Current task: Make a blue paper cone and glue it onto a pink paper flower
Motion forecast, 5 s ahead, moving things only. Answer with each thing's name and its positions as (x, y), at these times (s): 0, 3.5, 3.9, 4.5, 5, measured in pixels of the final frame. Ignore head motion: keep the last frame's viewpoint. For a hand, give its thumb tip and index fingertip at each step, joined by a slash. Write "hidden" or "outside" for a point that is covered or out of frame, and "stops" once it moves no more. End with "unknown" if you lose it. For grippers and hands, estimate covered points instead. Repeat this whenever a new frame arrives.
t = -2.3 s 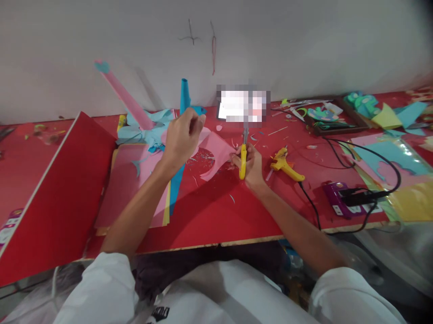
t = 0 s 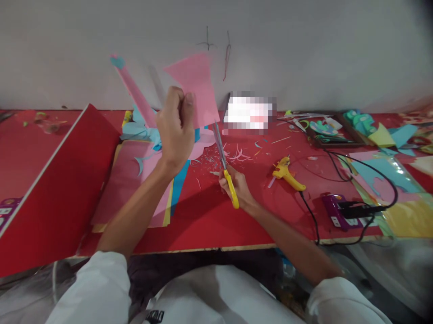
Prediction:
yellow-handled scissors: (225, 169) (234, 162) (237, 161) (255, 161) (266, 158)
piece of pink paper: (196, 90) (229, 121) (234, 130) (241, 145) (242, 145)
left hand: (193, 90)/(183, 116) (231, 124)/(217, 141) (232, 132)/(219, 146) (237, 146)/(232, 155) (239, 149)/(231, 158)
right hand: (215, 179)/(222, 180) (223, 170)/(228, 175) (224, 169)/(230, 176) (237, 165)/(240, 176) (247, 159)/(249, 172)

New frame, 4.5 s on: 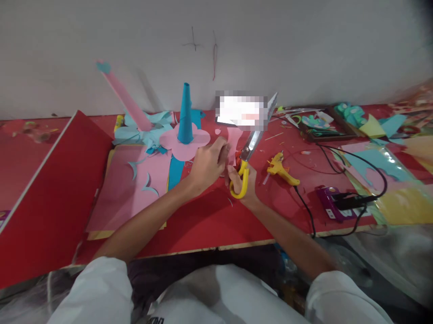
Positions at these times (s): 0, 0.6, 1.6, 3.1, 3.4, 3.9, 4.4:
yellow-handled scissors: (246, 159) (256, 155) (219, 168) (220, 168) (220, 167) (219, 166) hidden
piece of pink paper: (231, 144) (232, 144) (195, 104) (203, 107) (202, 107) (202, 107) (212, 112)
left hand: (227, 146)/(223, 154) (230, 149)/(222, 158) (197, 111)/(192, 129) (204, 116)/(198, 131) (204, 116)/(197, 131) (203, 115)/(198, 131) (214, 123)/(204, 140)
right hand: (227, 165)/(232, 175) (237, 157)/(241, 170) (208, 180)/(217, 180) (208, 178)/(219, 180) stops

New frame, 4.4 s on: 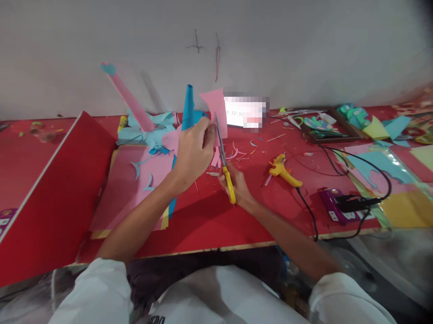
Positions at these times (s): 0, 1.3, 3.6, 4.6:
yellow-handled scissors: hidden (223, 167) (226, 165) (244, 152)
piece of pink paper: (216, 113) (211, 122) (216, 136) (187, 148)
left hand: (217, 124)/(208, 140) (214, 118)/(204, 133) (219, 125)/(209, 140) (139, 117)/(138, 114)

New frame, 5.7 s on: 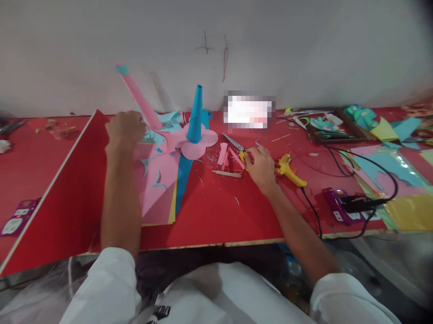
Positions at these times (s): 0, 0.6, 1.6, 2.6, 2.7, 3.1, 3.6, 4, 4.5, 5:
blue paper cone with pink flower base: (196, 124) (196, 124) (195, 117) (193, 118) (195, 120) (203, 130) (210, 131) stops
pink paper strip: (222, 154) (222, 154) (222, 154) (222, 154) (222, 154) (223, 153) (232, 146) (221, 151) (204, 172) (205, 169)
pink paper strip: (225, 156) (225, 156) (225, 156) (225, 156) (225, 156) (227, 151) (236, 142) (225, 146) (207, 164) (212, 171)
left hand: (143, 125)/(142, 123) (200, 128)/(188, 100) (201, 114)/(191, 110) (199, 115)/(188, 113) (201, 118)/(190, 115) (210, 132)/(200, 123) (203, 127)/(192, 112) (229, 148)/(230, 128) (203, 152)/(201, 155) (204, 155)/(200, 155)
right hand: (246, 153)/(245, 155) (225, 167)/(223, 155) (235, 162)/(232, 159) (234, 165)/(223, 161) (235, 165)/(223, 162) (234, 167)/(221, 160) (246, 157)/(244, 137) (237, 171)/(238, 152) (223, 173)/(219, 163) (254, 149)/(250, 147)

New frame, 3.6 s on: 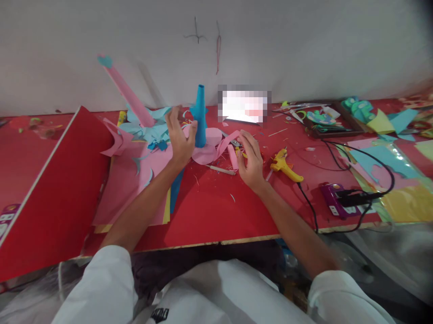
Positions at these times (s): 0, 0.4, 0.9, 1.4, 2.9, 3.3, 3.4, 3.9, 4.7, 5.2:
yellow hot glue gun: (283, 166) (283, 166) (283, 166) (283, 166) (286, 156) (251, 153) (245, 164) (242, 171) stops
pink paper strip: (226, 142) (215, 148) (197, 170) (199, 167) (219, 176) (212, 180) (213, 177) (212, 174) (215, 176) (216, 177)
pink paper strip: (230, 138) (218, 142) (201, 161) (206, 169) (208, 150) hidden hidden hidden hidden hidden
pink paper strip: (233, 157) (223, 157) stops
left hand: (196, 123)/(183, 106) (222, 145)/(223, 123) (196, 150)/(194, 153) (197, 152)/(194, 153) (209, 165)/(205, 166) (204, 166)/(198, 168) (203, 165)/(196, 168) (205, 165)/(198, 168) (213, 177)/(214, 171) (210, 173)/(214, 172)
right hand: (241, 153)/(238, 132) (231, 168)/(231, 149) (218, 170)/(214, 160) (249, 145)/(245, 143) (280, 161)/(280, 159) (241, 159)/(248, 155) (238, 166)/(242, 162) (238, 172)/(237, 167) stops

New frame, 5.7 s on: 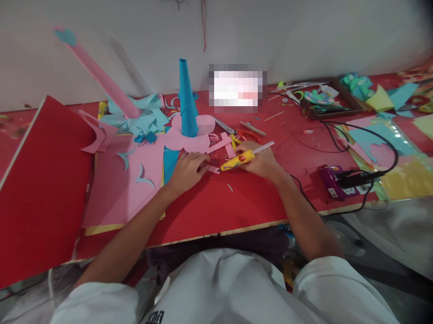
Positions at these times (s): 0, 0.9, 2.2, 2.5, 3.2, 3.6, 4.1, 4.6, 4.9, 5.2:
yellow hot glue gun: (239, 160) (244, 139) stops
pink paper strip: (210, 168) (206, 167) (217, 160) (214, 156) (217, 162) (215, 157) (221, 161) (196, 153) (197, 147) (196, 142)
left hand: (204, 166)/(209, 163) (194, 163)/(192, 163) (204, 161)/(205, 165) (199, 159)/(201, 162) (208, 162)/(207, 166) (203, 159)/(202, 163) (211, 165)/(210, 164) (185, 152)/(188, 150) (213, 168)/(217, 158) (211, 161)/(214, 148)
right hand: (236, 160)/(235, 157) (252, 147)/(246, 137) (229, 157)/(231, 160) (260, 134)/(257, 145) (226, 158)/(226, 162) (256, 134)/(253, 145) (229, 154)/(238, 167) (244, 143)/(238, 142) (253, 138)/(244, 135) (244, 143)/(236, 142)

